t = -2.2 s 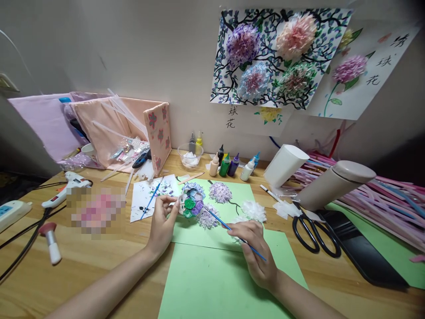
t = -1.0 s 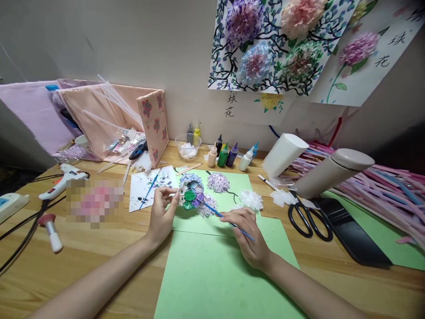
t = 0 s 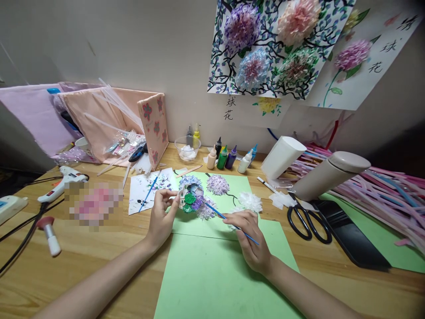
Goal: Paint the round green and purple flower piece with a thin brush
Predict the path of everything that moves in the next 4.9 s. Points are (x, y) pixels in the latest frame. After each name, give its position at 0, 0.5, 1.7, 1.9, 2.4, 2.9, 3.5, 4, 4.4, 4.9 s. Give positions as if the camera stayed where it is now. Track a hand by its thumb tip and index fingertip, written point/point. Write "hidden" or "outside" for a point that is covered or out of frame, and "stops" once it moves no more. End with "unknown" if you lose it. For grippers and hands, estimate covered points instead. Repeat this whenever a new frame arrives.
round flower-shaped palette with green and purple paint: (191, 198) (192, 198) (184, 191) (184, 191) (184, 192) (187, 194) (189, 194) stops
left hand: (178, 198)/(173, 195) (179, 198)/(173, 195) (171, 190)/(166, 192) (171, 190)/(167, 192) (171, 190)/(166, 192) (174, 194)/(169, 193) (177, 196)/(170, 193) stops

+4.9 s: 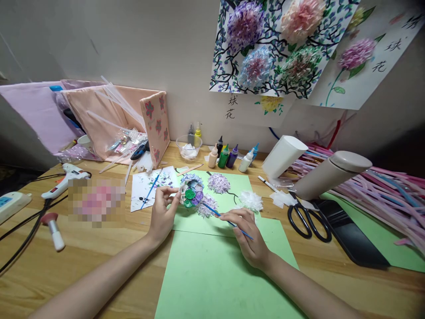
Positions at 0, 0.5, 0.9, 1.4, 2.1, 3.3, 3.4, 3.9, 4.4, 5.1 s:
thin blue paintbrush: (226, 220) (246, 212) (247, 210) (252, 211) (238, 220) (234, 219) (235, 220) (256, 212) stops
right hand: (235, 228)/(221, 219) (262, 217)/(246, 217) (260, 209)/(247, 216) (268, 208)/(252, 216) (248, 228)/(235, 225) (243, 224)/(229, 221) (244, 224)/(231, 222) (274, 210)/(257, 216) (268, 209)/(251, 216) (267, 211)/(252, 217)

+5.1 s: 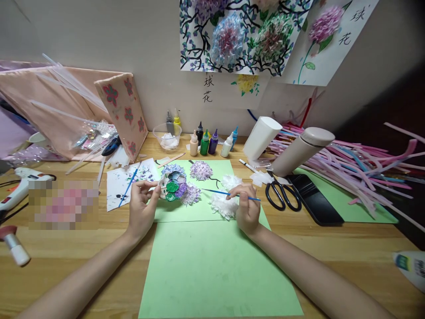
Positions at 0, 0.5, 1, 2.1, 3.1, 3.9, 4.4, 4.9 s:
thin blue paintbrush: (230, 194) (229, 196) (220, 205) (214, 205) (214, 206) (232, 198) stops
right hand: (243, 193)/(230, 200) (239, 193)/(227, 201) (230, 209)/(216, 207) (221, 210)/(209, 208) (222, 211)/(208, 209) (242, 196)/(232, 203) (240, 196)/(230, 202) (238, 197)/(227, 202)

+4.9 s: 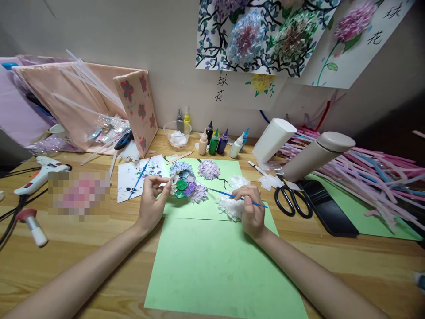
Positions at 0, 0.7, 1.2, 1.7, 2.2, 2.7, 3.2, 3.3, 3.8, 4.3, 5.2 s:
thin blue paintbrush: (238, 198) (226, 205) (222, 201) (231, 207) (229, 211) (232, 210) (231, 195) (230, 194) (230, 193) (232, 198) (225, 207)
round flower-shaped palette with green and purple paint: (183, 183) (184, 185) (186, 191) (187, 191) (186, 190) (186, 190) (175, 179) (175, 180) (176, 180) (178, 182) (181, 184)
left hand: (170, 185)/(163, 182) (171, 185)/(164, 183) (173, 188)/(168, 186) (173, 188)/(168, 185) (174, 188)/(167, 185) (173, 188)/(168, 186) (162, 178)/(156, 178) (163, 178)/(157, 179) (163, 178)/(157, 179) (165, 180)/(159, 180) (168, 184)/(162, 182)
right hand: (248, 198)/(236, 203) (233, 210)/(219, 205) (228, 208)/(216, 201) (238, 211)/(223, 208) (235, 212)/(221, 213) (238, 212)/(224, 213) (240, 196)/(229, 197) (236, 195)/(226, 196) (235, 195)/(226, 193) (237, 203)/(226, 200) (231, 210)/(218, 208)

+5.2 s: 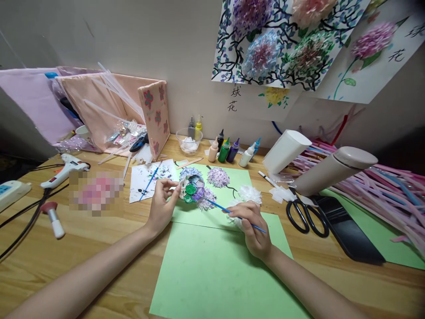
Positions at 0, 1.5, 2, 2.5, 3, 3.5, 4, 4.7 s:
thin blue paintbrush: (236, 216) (233, 215) (234, 212) (237, 207) (228, 209) (234, 205) (225, 220) (148, 178)
round flower-shaped palette with green and purple paint: (192, 189) (193, 189) (194, 190) (183, 180) (183, 181) (183, 183) (153, 197) (157, 191)
left hand: (179, 188)/(173, 185) (181, 189)/(175, 187) (182, 191)/(176, 188) (170, 179)/(165, 180) (170, 179)/(165, 180) (170, 180)/(165, 181) (139, 187)/(136, 189) (76, 176)/(97, 174)
right hand: (242, 219)/(228, 217) (239, 219)/(227, 217) (243, 215)/(230, 213) (245, 212)/(232, 209) (236, 212)/(224, 210) (243, 214)/(231, 209) (232, 229)/(221, 224) (128, 209)/(129, 209)

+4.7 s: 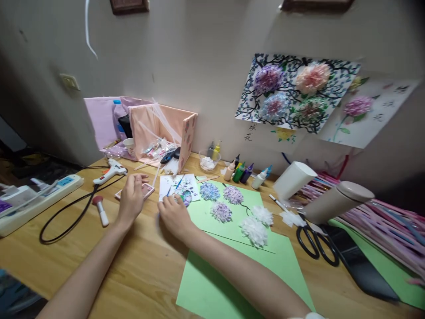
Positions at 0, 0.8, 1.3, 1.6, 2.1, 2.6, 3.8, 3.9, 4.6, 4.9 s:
purple paint bottle: (246, 175) (246, 175) (247, 175) (257, 172) (198, 192) (186, 180) (186, 188) stops
left hand: (138, 176)/(147, 177) (162, 203)/(169, 202) (162, 202)/(170, 203) (173, 207)/(179, 209) (196, 183)/(206, 193) (192, 186)/(193, 177) (191, 194)/(187, 187) (191, 194)/(187, 188) stops
right hand: (162, 209)/(161, 209) (256, 172)/(257, 169) (249, 167)/(251, 168) (261, 167)/(262, 168) (207, 214)/(194, 214) (183, 193)/(184, 187) (189, 195)/(184, 189) stops

